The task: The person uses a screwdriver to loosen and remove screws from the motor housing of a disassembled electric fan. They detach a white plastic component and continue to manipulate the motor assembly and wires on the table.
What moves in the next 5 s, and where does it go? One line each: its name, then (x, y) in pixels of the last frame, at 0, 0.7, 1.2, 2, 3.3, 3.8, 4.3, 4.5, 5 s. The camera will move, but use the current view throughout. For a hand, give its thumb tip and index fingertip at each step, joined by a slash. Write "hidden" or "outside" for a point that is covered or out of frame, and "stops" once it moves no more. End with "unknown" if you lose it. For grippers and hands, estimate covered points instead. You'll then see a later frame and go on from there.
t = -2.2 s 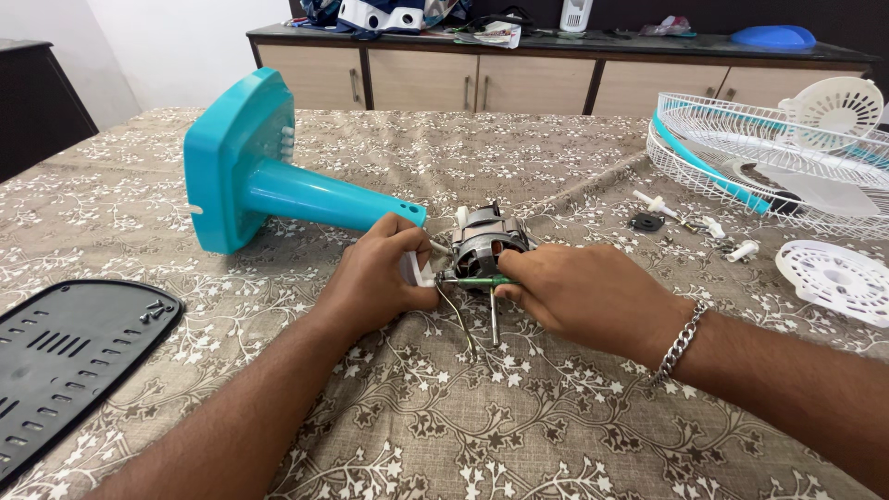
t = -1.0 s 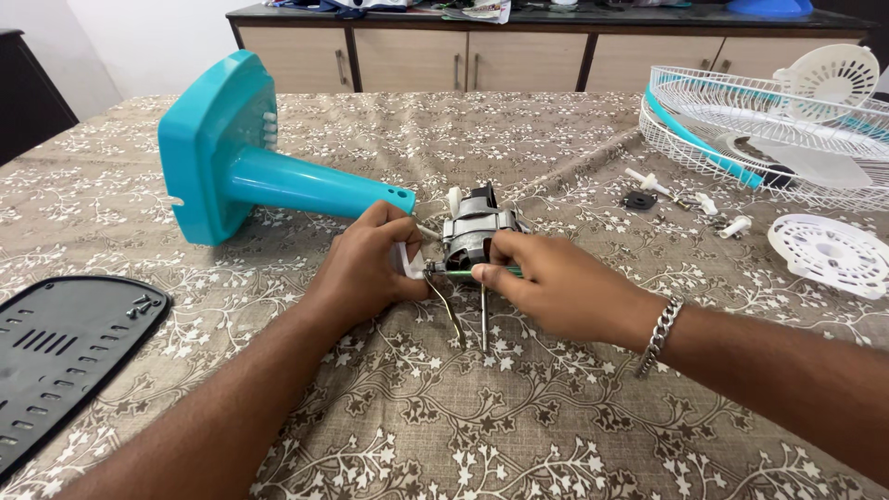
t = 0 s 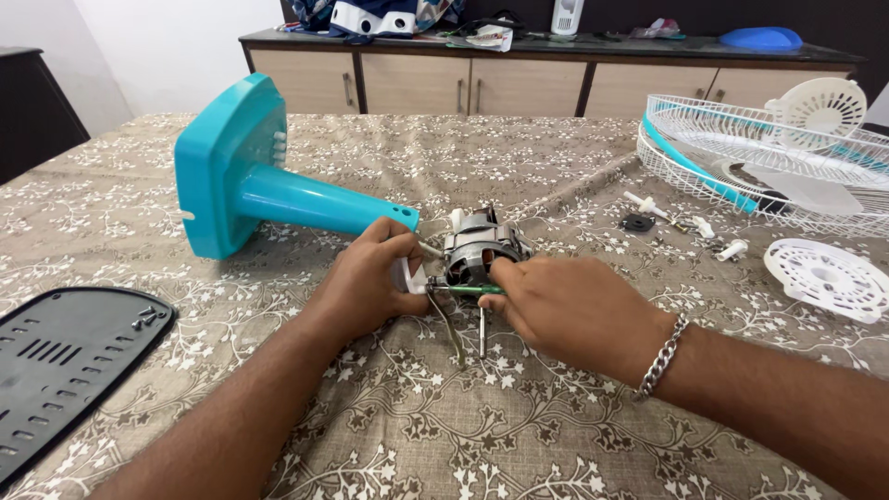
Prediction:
green screwdriver: (481, 289) (481, 287) (483, 288) (478, 289) (482, 271) (488, 277) (491, 285) stops
left hand: (426, 305)/(424, 257) (423, 306)/(424, 256) (429, 309)/(420, 261) (429, 305)/(423, 258) (428, 304)/(422, 254) (432, 305)/(421, 263) (426, 302)/(428, 276) (429, 303)/(424, 278) (431, 304)/(419, 281)
right hand: (483, 304)/(519, 295) (489, 304)/(516, 286) (485, 297)/(507, 282) (487, 306)/(509, 296) (490, 282)/(521, 280) (497, 296)/(501, 270) (490, 299)/(514, 274) (484, 298)/(516, 281) (482, 299)/(510, 280)

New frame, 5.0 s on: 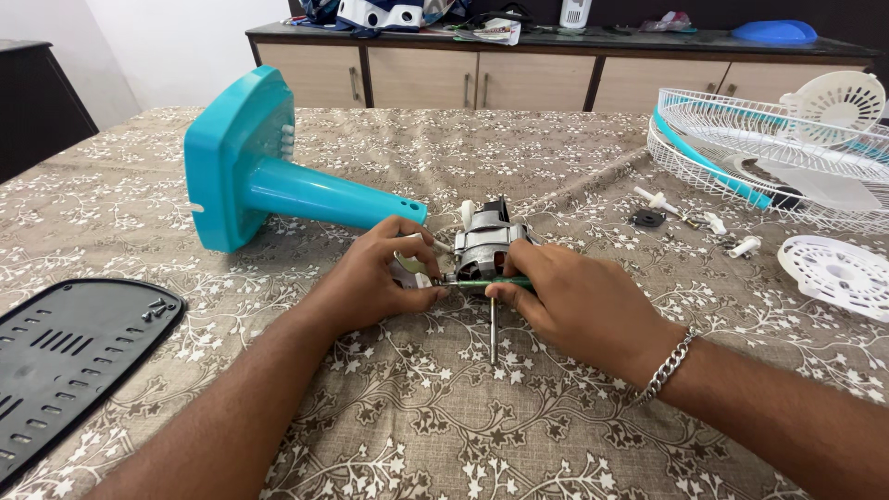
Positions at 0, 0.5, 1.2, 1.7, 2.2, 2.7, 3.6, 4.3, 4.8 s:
green screwdriver: (500, 282) (499, 285) (499, 290) (494, 286) (490, 284) (490, 276) (551, 210) (574, 193) (723, 147)
white plastic pivot bracket: (408, 274) (415, 271) (417, 273) (415, 269) (414, 269) (413, 269) (415, 256) (411, 253) (406, 261)
left hand: (440, 299)/(428, 276) (438, 302)/(431, 268) (438, 304)/(422, 263) (436, 299)/(422, 260) (437, 299)/(422, 260) (440, 296)/(427, 263) (447, 292)/(441, 269) (445, 284)/(430, 234) (355, 237)/(379, 214)
right hand: (492, 293)/(520, 275) (494, 300)/(515, 277) (480, 293)/(505, 294) (498, 305)/(518, 290) (497, 301)/(530, 286) (496, 294)/(523, 278) (482, 263)/(542, 229) (543, 207)/(558, 223) (705, 142)/(678, 165)

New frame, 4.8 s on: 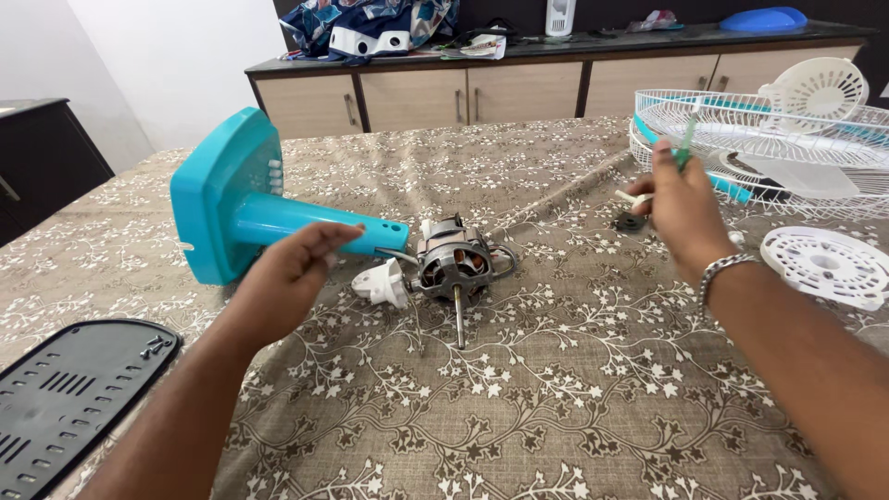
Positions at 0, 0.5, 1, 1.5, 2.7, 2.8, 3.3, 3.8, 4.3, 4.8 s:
green screwdriver: (685, 146) (596, 198) (522, 249) (532, 239) (551, 238) (551, 239) (501, 305) (497, 294) (491, 293) (498, 237)
metal fan motor with wires: (453, 260) (453, 260) (454, 262) (453, 259) (455, 262) (457, 261) (460, 260) (456, 257) (455, 259) (448, 233)
white plastic pivot bracket: (382, 283) (382, 283) (384, 282) (390, 290) (384, 286) (383, 286) (381, 271) (381, 294) (394, 318) (402, 260)
left hand: (330, 264)/(354, 239) (347, 291)/(365, 223) (414, 300)/(413, 273) (394, 267)/(396, 260) (409, 328)/(391, 260) (408, 325)/(388, 263) (400, 306)/(385, 237) (386, 323)/(388, 275) (406, 358)/(410, 268) (405, 269)/(395, 232)
right hand: (665, 142)/(645, 166) (554, 225)/(572, 231) (479, 264)/(499, 267) (510, 246)/(521, 284) (525, 246)/(506, 269) (520, 247)/(503, 260) (469, 312)/(459, 303) (467, 302)/(460, 308) (470, 300)/(470, 331) (487, 213)/(456, 251)

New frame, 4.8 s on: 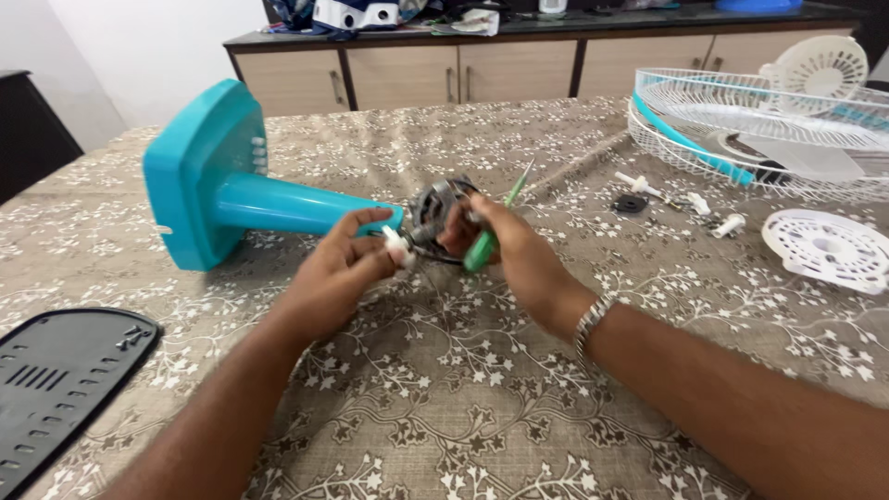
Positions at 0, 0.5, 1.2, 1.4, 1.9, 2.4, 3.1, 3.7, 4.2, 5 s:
green screwdriver: (497, 222) (509, 84) (497, 124) (500, 137) (513, 147) (536, 193) (501, 212) (516, 204) stops
metal fan motor with wires: (444, 218) (469, 184) (465, 220) (465, 222) (469, 218) (434, 203) (423, 238) (434, 245) stops
white plastic pivot bracket: (396, 247) (417, 153) (416, 164) (420, 167) (427, 151) (342, 154) (323, 218) (353, 233) (359, 206) (365, 232)
left hand: (399, 256)/(388, 217) (395, 121)/(408, 165) (369, 154)/(397, 154) (390, 155)/(409, 158) (486, 190)/(476, 186) (418, 157)/(401, 163) (394, 218)/(363, 229) (374, 299)/(342, 296) (321, 222)/(315, 194) (342, 138)/(312, 122)
right hand: (486, 197)/(453, 237) (514, 56)/(480, 117) (500, 102)/(488, 148) (492, 115)/(486, 145) (504, 123)/(503, 148) (491, 194)/(505, 219) (459, 231)/(472, 234) (487, 219)/(486, 227) (489, 219)/(486, 230) (486, 229)/(484, 219)

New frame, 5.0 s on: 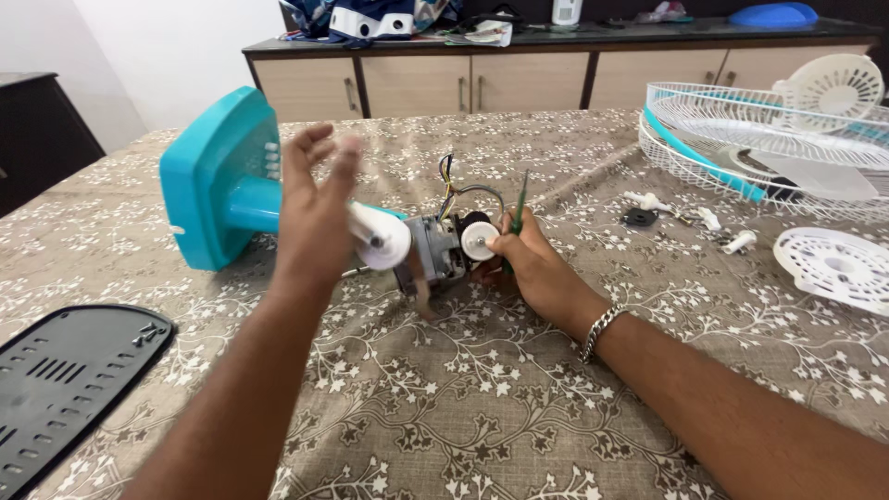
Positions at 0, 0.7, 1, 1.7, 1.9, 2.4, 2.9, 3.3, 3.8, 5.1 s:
green screwdriver: (520, 215) (530, 220) (523, 212) (497, 216) (485, 215) (489, 190) (519, 163) (504, 188) (498, 200) (480, 197)
metal fan motor with wires: (444, 251) (452, 253) (443, 253) (432, 263) (432, 260) (433, 256) (422, 239) stops
white plastic pivot bracket: (378, 236) (421, 351) (375, 328) (367, 323) (361, 323) (364, 312) (354, 280) (363, 281) (368, 282) (372, 290)
left hand: (360, 145)/(330, 130) (479, 297)/(477, 204) (469, 295)/(483, 226) (455, 280)/(466, 227) (456, 296)/(471, 223) (448, 281)/(476, 219) (450, 255)/(466, 209) (451, 253)/(460, 206) stops
right hand: (495, 237)/(494, 228) (491, 241)/(508, 226) (475, 234)/(491, 211) (469, 253)/(470, 205) (449, 247)/(467, 207) (466, 232)/(484, 208) (506, 174)/(506, 162) (490, 183)/(499, 192) (483, 203)/(503, 194) (484, 196)/(475, 159)

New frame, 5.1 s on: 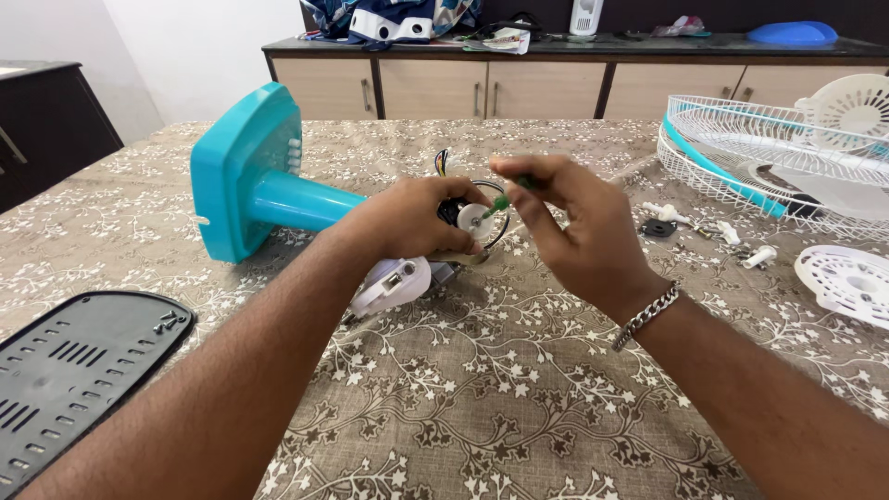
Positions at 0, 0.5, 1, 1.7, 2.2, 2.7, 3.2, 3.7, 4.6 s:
green screwdriver: (508, 197) (499, 204) (510, 208) (511, 208) (529, 197) (524, 199) (526, 198) (526, 201) (507, 221)
right hand: (512, 196)/(505, 159) (501, 213)/(491, 175) (503, 227)/(498, 192) (515, 212)/(501, 183) (519, 199)/(530, 180) (511, 203)/(529, 187) (511, 205)/(523, 186) (509, 207)/(523, 184) (492, 241)/(490, 204)

